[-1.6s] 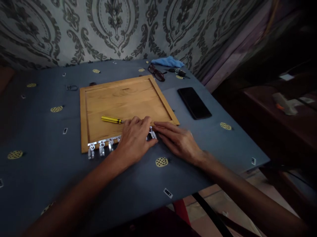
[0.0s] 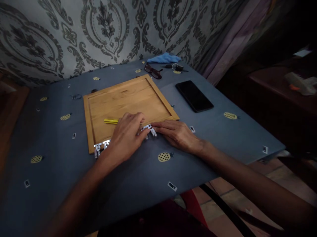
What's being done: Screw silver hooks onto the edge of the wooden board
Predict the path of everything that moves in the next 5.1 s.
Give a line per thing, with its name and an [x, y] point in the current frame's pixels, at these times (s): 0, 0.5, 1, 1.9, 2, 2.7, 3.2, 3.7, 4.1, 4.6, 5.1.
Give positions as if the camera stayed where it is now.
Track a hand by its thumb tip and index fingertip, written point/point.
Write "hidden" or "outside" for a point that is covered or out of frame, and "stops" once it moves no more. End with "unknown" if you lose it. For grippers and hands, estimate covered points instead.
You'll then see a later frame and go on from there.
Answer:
yellow and black screwdriver: [113, 122] [120, 122] [109, 116] [140, 152] [142, 154] [129, 161] [110, 119] stops
left hand: [147, 129]/[146, 125] [112, 122]/[117, 120] [104, 126]/[104, 126] [134, 163]/[136, 160] [135, 163]/[137, 159] [120, 168]/[121, 162] [104, 121]/[105, 120] [147, 140]/[147, 126] [146, 141]/[146, 121] [148, 139]/[147, 124] [148, 138]/[147, 129]

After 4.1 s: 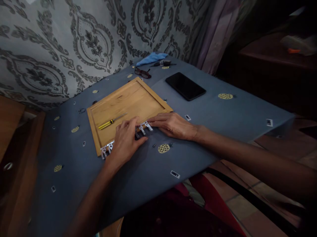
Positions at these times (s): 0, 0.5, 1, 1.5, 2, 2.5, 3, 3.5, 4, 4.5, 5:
left hand: [144, 137]/[141, 119] [146, 135]/[143, 122] [146, 134]/[144, 126] [147, 135]/[144, 127] [147, 135]/[145, 128] [148, 135]/[145, 127] [140, 134]/[140, 130] [151, 152]/[154, 152] [145, 137]/[143, 129] [150, 134]/[144, 120] [150, 132]/[144, 122]

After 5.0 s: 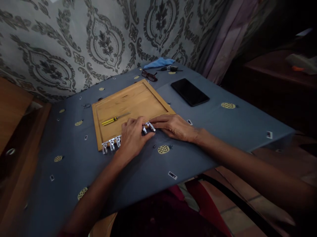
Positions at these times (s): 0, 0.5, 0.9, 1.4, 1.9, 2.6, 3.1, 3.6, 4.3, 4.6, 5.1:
right hand: [158, 126]/[146, 127] [159, 127]/[147, 127] [157, 127]/[147, 128] [161, 137]/[159, 136] [160, 147]/[161, 154] [151, 121]/[150, 121] [151, 122]/[148, 123] stops

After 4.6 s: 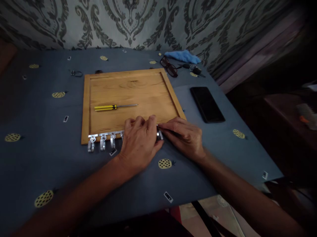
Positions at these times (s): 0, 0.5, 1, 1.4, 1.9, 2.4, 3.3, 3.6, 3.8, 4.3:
left hand: [160, 137]/[156, 122] [160, 137]/[156, 123] [160, 137]/[156, 122] [159, 137]/[156, 123] [159, 137]/[156, 123] [159, 137]/[156, 123] [159, 137]/[156, 124] [153, 133]/[148, 119] [120, 111]/[118, 107] [101, 112]/[103, 110]
right hand: [162, 129]/[156, 128] [162, 129]/[159, 129] [161, 130]/[155, 128] [161, 132]/[155, 129] [167, 137]/[159, 133] [170, 136]/[160, 136] [170, 136]/[158, 137] stops

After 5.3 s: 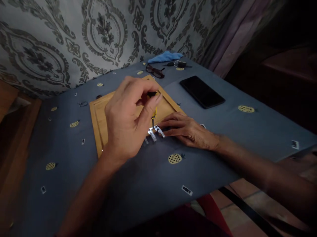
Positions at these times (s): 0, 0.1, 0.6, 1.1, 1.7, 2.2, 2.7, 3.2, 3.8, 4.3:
yellow and black screwdriver: [154, 113] [156, 113] [160, 101] [160, 101] [162, 103] [163, 106] [160, 104] [159, 106] [160, 111] [160, 109]
left hand: [158, 92]/[160, 93] [159, 93]/[163, 95] [162, 99]/[169, 102] [163, 99]/[168, 105] [161, 103]/[170, 105] [164, 105]/[171, 108] [162, 103]/[169, 97] [157, 106]/[169, 98] [156, 108]/[172, 98] [158, 109]/[172, 100]

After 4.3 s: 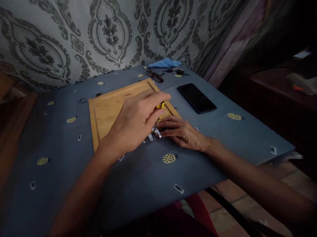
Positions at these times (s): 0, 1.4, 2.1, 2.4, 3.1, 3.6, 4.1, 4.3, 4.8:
yellow and black screwdriver: [159, 109] [121, 119] [121, 119] [121, 119] [118, 110] [177, 109] [178, 114] [178, 114] [171, 116]
left hand: [158, 108]/[171, 101] [159, 141]/[157, 124] [157, 136]/[154, 119] [159, 137]/[154, 124] [158, 136]/[153, 124] [159, 137]/[154, 127] stops
right hand: [166, 133]/[156, 137] [167, 134]/[155, 137] [168, 134]/[155, 138] [171, 116]/[158, 119] [123, 113]/[120, 111] [175, 109]/[174, 109] [174, 118]/[170, 114] [173, 117]/[170, 115] [161, 119]/[165, 116]

